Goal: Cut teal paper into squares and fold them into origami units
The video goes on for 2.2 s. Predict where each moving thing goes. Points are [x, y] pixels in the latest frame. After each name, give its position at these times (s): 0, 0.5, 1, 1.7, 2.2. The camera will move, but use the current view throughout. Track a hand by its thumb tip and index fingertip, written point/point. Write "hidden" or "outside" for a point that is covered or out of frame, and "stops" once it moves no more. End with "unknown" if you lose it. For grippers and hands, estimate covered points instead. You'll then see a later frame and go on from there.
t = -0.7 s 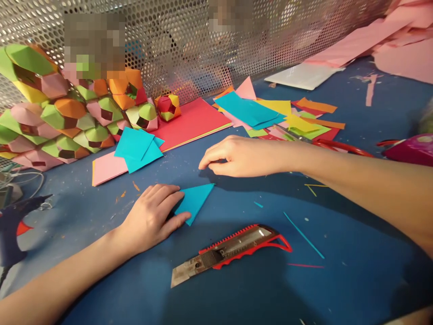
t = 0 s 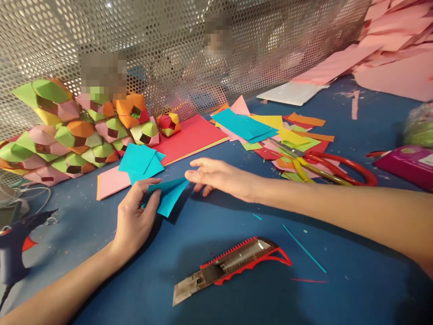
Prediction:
creased teal paper square: [166, 193] [183, 197] [179, 200] [178, 201] [183, 194]
left hand: [158, 192]/[160, 191] [168, 197]/[159, 196] [165, 193]/[163, 191] [172, 198]/[165, 192] [173, 201]/[164, 194]
right hand: [182, 174]/[186, 165] [196, 179]/[188, 166] [188, 185]/[191, 184] [188, 196]/[195, 195] [188, 185]/[187, 177]

